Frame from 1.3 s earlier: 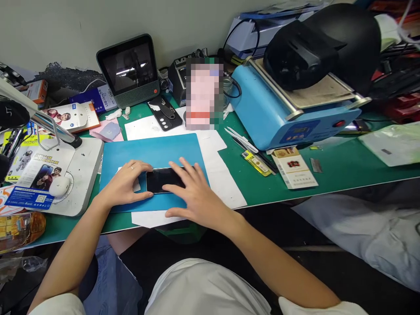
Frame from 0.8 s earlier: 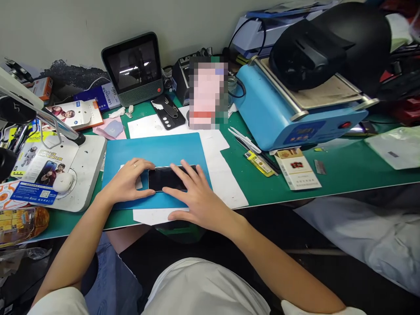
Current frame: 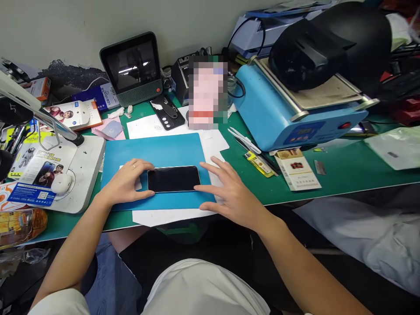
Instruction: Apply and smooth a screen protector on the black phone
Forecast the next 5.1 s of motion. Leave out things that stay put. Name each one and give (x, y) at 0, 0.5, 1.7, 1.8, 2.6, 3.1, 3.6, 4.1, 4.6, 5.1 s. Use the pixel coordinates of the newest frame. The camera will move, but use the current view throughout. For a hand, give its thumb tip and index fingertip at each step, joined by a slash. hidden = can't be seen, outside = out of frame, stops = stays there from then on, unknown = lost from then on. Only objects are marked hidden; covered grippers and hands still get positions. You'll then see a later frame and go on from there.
white cleaning cloth: (138, 183) (138, 183) (146, 171) (146, 167) (181, 165) (166, 169) (176, 165) (174, 173) (155, 172) (170, 173)
left hand: (155, 192)/(155, 172) (155, 193)/(156, 171) (164, 193)/(160, 170) (164, 192)/(158, 169) (209, 192)/(193, 168) (190, 197)/(180, 172) (195, 186)/(187, 165) (197, 204)/(185, 176) (179, 203)/(168, 177) (193, 205)/(184, 178)
right hand: (197, 205)/(193, 189) (167, 211)/(162, 192) (202, 196)/(197, 181) (201, 197)/(197, 181) (209, 199)/(205, 173) (234, 198)/(218, 165) (232, 198)/(215, 166) (223, 198)/(210, 168) (206, 193)/(204, 168) (214, 186)/(204, 166)

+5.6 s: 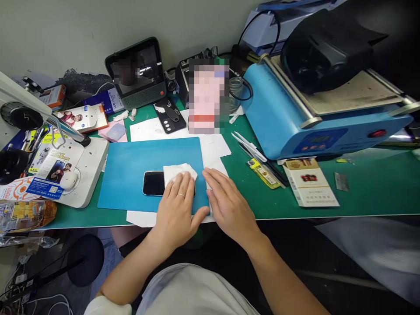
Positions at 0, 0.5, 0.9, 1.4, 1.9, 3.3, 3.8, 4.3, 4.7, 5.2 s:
white cleaning cloth: (180, 173) (144, 185) (167, 174) (153, 180) (183, 179) (178, 180) (144, 171) (139, 184) (119, 176) (118, 177)
left hand: (208, 207)/(194, 178) (169, 217)/(156, 187) (195, 209)/(179, 177) (187, 217)/(167, 184) (225, 222)/(200, 182) (194, 208)/(193, 188) (159, 192)/(153, 173) (139, 192)/(144, 189) (117, 178)/(119, 169) (126, 184)/(128, 176)
right hand: (207, 191)/(200, 169) (203, 192)/(198, 171) (203, 196)/(197, 176) (203, 193)/(198, 172) (208, 188)/(204, 171) (202, 193)/(197, 173) (203, 192)/(198, 174) (201, 193)/(197, 175) stops

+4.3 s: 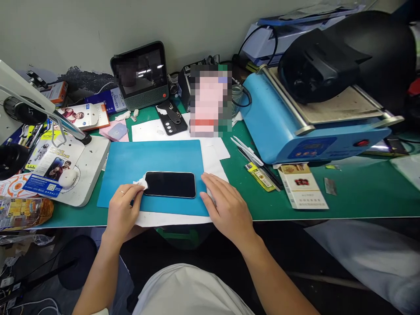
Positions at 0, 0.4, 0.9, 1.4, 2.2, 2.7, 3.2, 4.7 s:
white cleaning cloth: (140, 183) (121, 174) (120, 176) (118, 180) (116, 186) (116, 186) (116, 186) hidden
clear glass screen protector: (170, 185) (170, 185) (170, 185) (170, 185) (172, 183) (173, 184) (172, 185) (165, 165)
left hand: (140, 190)/(146, 188) (119, 176)/(121, 167) (127, 182)/(129, 175) (143, 191)/(141, 177) (154, 196)/(147, 166) (154, 195)/(148, 167) (155, 197)/(148, 167) (146, 178)/(147, 159)
right hand: (202, 193)/(198, 175) (201, 193)/(198, 176) (200, 194)/(197, 177) (166, 183)/(159, 175) (152, 176)/(149, 179) (154, 175)/(150, 178) (147, 172)/(149, 177) (184, 165)/(176, 166)

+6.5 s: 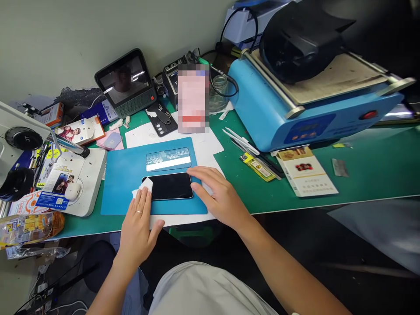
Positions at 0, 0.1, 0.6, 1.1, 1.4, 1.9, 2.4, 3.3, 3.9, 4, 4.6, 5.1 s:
white cleaning cloth: (144, 187) (145, 190) (161, 186) (181, 187) (184, 188) (183, 189) (155, 182) (158, 185) (149, 180) (155, 181) (161, 178) (147, 183)
left hand: (161, 216)/(153, 189) (162, 220)/(154, 193) (190, 224)/(174, 188) (214, 231)/(196, 188) (219, 232)/(198, 187) (214, 230)/(196, 190) (177, 213)/(167, 184) (181, 219)/(169, 186) (172, 208)/(158, 180) (179, 212)/(163, 181) (182, 204)/(171, 178) (168, 205)/(154, 181)
right hand: (193, 183)/(183, 173) (192, 184)/(182, 173) (197, 180)/(184, 170) (199, 179)/(188, 166) (200, 179)/(189, 166) (202, 178)/(193, 165) (188, 195)/(181, 169) stops

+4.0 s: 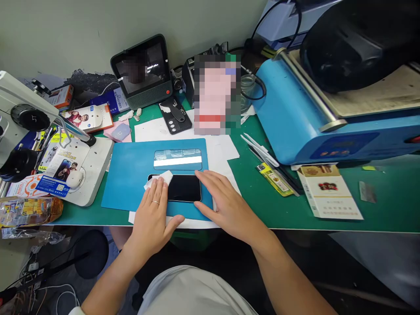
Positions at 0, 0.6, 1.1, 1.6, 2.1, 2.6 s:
white cleaning cloth: (160, 179) (167, 177) (151, 180) (186, 177) (150, 184) (156, 178)
left hand: (182, 214)/(169, 181) (187, 206)/(177, 178) (171, 206)/(158, 179) (221, 216)/(201, 178) (169, 209)/(157, 182) (176, 212)/(163, 182)

